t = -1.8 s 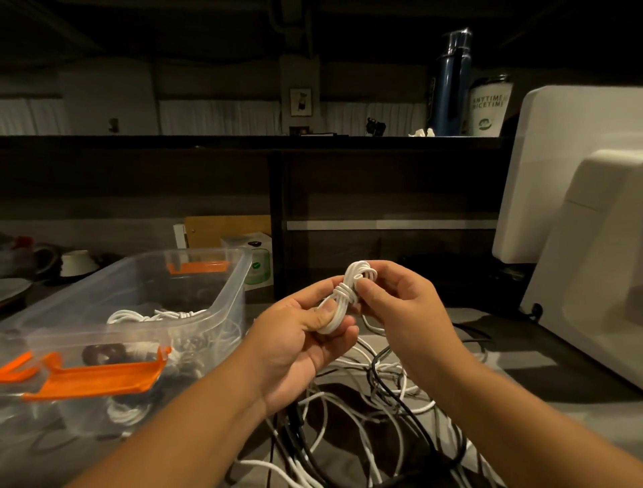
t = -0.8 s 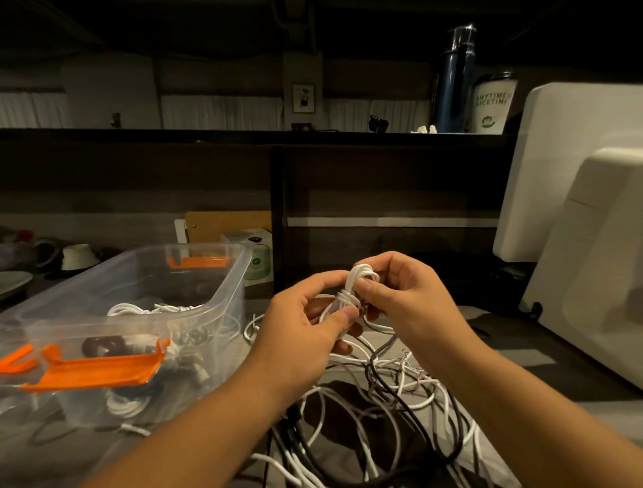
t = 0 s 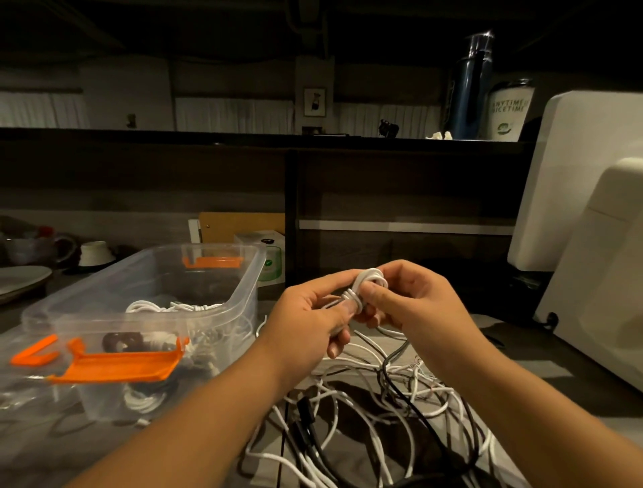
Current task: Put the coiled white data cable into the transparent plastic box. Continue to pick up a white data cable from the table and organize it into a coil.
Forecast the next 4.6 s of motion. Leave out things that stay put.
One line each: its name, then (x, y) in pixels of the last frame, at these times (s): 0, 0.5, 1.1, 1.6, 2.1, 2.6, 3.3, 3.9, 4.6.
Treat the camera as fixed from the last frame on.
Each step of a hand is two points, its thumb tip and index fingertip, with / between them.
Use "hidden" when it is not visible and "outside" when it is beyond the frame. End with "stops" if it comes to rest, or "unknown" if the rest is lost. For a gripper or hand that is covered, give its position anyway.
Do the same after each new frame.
bundled white data cable: (358, 293) (354, 296) (355, 304) (357, 307) (348, 321) (344, 295) (340, 218) (160, 230) (163, 302)
left hand: (352, 302)/(376, 273) (350, 298)/(370, 271) (351, 306)/(375, 279) (354, 311)/(377, 286) (352, 326)/(356, 314) (336, 296)/(327, 284) (315, 212)/(311, 209) (152, 233)/(150, 224) (164, 281)/(164, 276)
right hand: (366, 288)/(361, 283) (367, 291)/(364, 276) (363, 294)/(374, 289) (361, 303)/(374, 293) (359, 311)/(362, 302) (365, 294)/(367, 289) (358, 220)/(367, 208) (190, 242)/(202, 226) (203, 287)/(191, 297)

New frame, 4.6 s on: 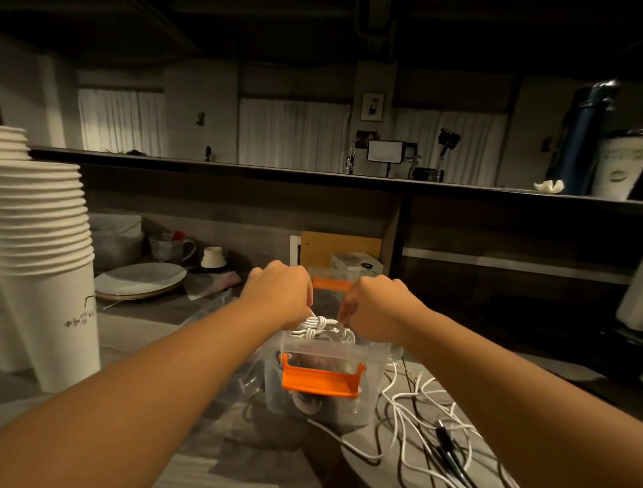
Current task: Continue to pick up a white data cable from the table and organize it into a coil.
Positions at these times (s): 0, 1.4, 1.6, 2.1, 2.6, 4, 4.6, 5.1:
bundled white data cable: (320, 325) (337, 329) stops
long white data cable: hidden (464, 405) (480, 367) (499, 342) (462, 339) (479, 332) (471, 357) (491, 345)
left hand: (314, 306)/(312, 300) (453, 376)/(466, 381) (468, 359)/(476, 381) (503, 377)/(496, 361) (457, 335)/(465, 350) (468, 313)/(485, 335) (467, 328)/(473, 357) (506, 325)/(521, 369)
right hand: (346, 315)/(335, 321) (464, 403)/(470, 411) (491, 341)/(489, 351) (531, 319)/(521, 323) (464, 372)/(458, 369) (477, 345)/(467, 347) (470, 373)/(474, 389) (495, 338)/(486, 347)

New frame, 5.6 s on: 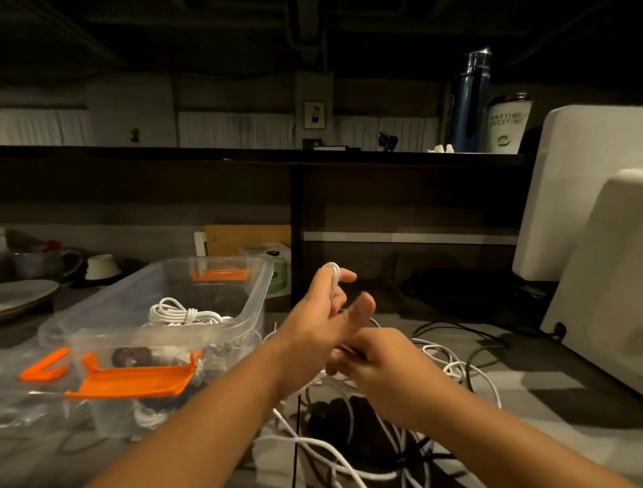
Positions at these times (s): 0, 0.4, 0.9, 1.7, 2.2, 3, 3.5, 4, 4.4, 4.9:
long white data cable: (335, 287) (359, 318) (352, 301) (338, 287) (365, 317) (350, 297) (332, 312) (353, 299) (359, 304) (339, 316)
left hand: (371, 290)/(363, 280) (394, 325)/(365, 343) (344, 266)/(386, 317) (386, 317)/(363, 282) (359, 319)/(351, 334) (329, 281)/(345, 302) (317, 282)/(335, 301) (334, 271)/(357, 292) (340, 271)/(363, 292) (313, 270)/(340, 273)
right hand: (322, 350)/(326, 367) (365, 326)/(358, 333) (372, 318)/(355, 320) (324, 371)/(328, 367) (370, 322)/(369, 323) (374, 314)/(371, 306) (334, 384)/(329, 392) (377, 295)/(376, 270) (366, 318)/(349, 293) (340, 377)/(343, 396)

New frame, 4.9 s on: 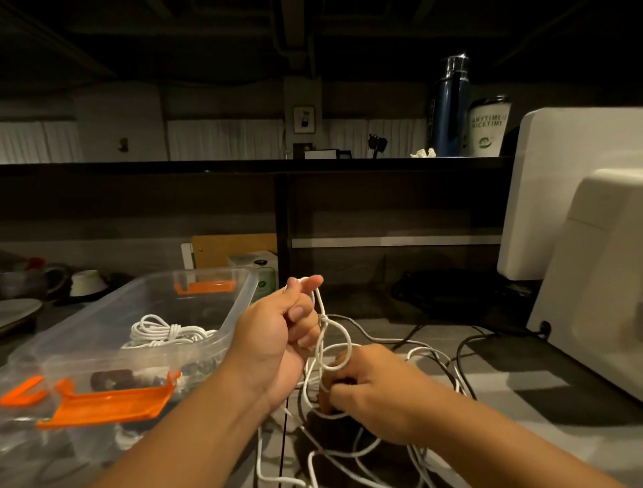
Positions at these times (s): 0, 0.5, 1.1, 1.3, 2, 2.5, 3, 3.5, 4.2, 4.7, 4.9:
long white data cable: (323, 327) (303, 325) (324, 312) (346, 325) (318, 289) (334, 313) (355, 306) (324, 305) (324, 313) (343, 313) (330, 306)
left hand: (296, 281)/(324, 282) (295, 275)/(308, 278) (356, 314)/(340, 299) (389, 360)/(363, 331) (320, 280)/(346, 262) (367, 334)/(354, 309) (357, 307)/(368, 323) (299, 264)/(349, 290) (343, 314)/(359, 313) (330, 289)/(374, 321) (291, 269)/(355, 292)
right hand: (326, 389)/(329, 408) (298, 436)/(361, 444) (414, 291)/(443, 323) (433, 253)/(454, 296) (326, 342)/(332, 362) (330, 364)/(328, 376) (388, 290)/(388, 298) (331, 367)/(312, 385) (348, 338)/(333, 341) (371, 296)/(362, 310) (339, 342)/(330, 359)

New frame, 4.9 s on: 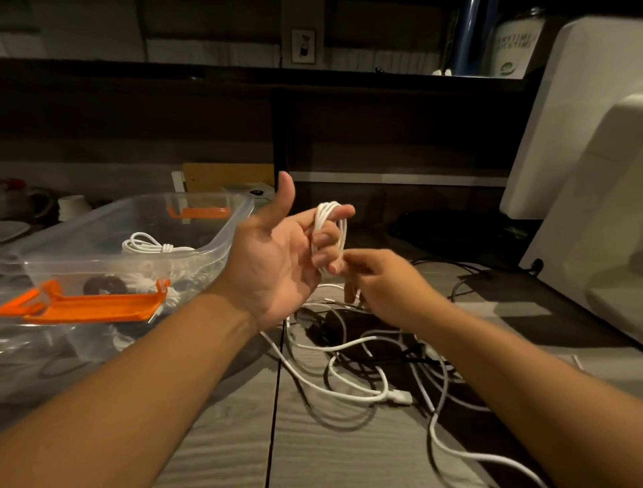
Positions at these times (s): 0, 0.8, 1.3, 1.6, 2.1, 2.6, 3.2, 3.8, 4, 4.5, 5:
long white data cable: (331, 227) (326, 235) (319, 235) (333, 244) (312, 213) (347, 254) (341, 269) (295, 218) (327, 234) (337, 271) (337, 283)
left hand: (292, 179)/(358, 214) (339, 232)/(346, 227) (303, 225)/(332, 235) (317, 230)/(345, 244) (373, 234)/(330, 198) (364, 279)/(360, 271) (339, 286)/(346, 291) (327, 221)/(317, 225) (316, 221)/(330, 248) (334, 242)/(331, 254) (341, 258)/(329, 254)
right hand: (338, 266)/(328, 281) (328, 267)/(328, 285) (371, 249)/(358, 229) (350, 250)/(325, 243) (320, 286)/(312, 290) (358, 236)/(354, 236) (341, 265)/(330, 267) (337, 282)/(348, 284) (336, 246)/(339, 209) (339, 256)/(328, 255) (339, 266)/(332, 276)

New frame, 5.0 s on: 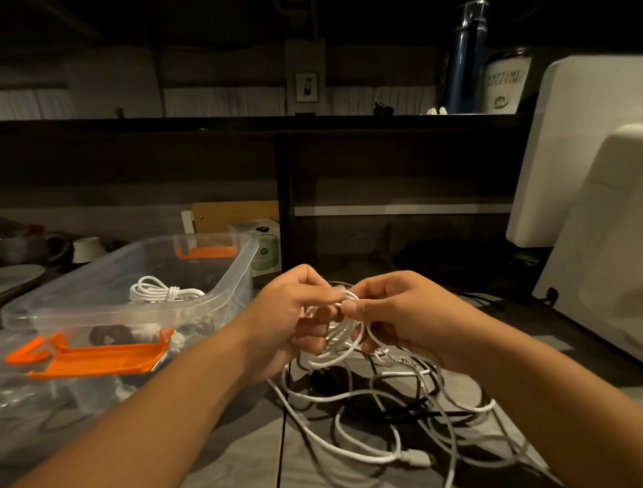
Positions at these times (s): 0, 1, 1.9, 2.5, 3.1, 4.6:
long white data cable: (342, 324) (340, 289) (346, 301) (347, 289) (352, 295) (326, 295)
left hand: (344, 298)/(332, 294) (324, 267)/(346, 265) (335, 286)/(345, 289) (332, 279)/(334, 260) (335, 271)/(340, 285) (308, 276)/(307, 287)
right hand: (343, 306)/(337, 317) (356, 288)/(341, 287) (342, 304)/(343, 316) (363, 285)/(347, 284) (369, 285)/(364, 290) (336, 302)/(332, 309)

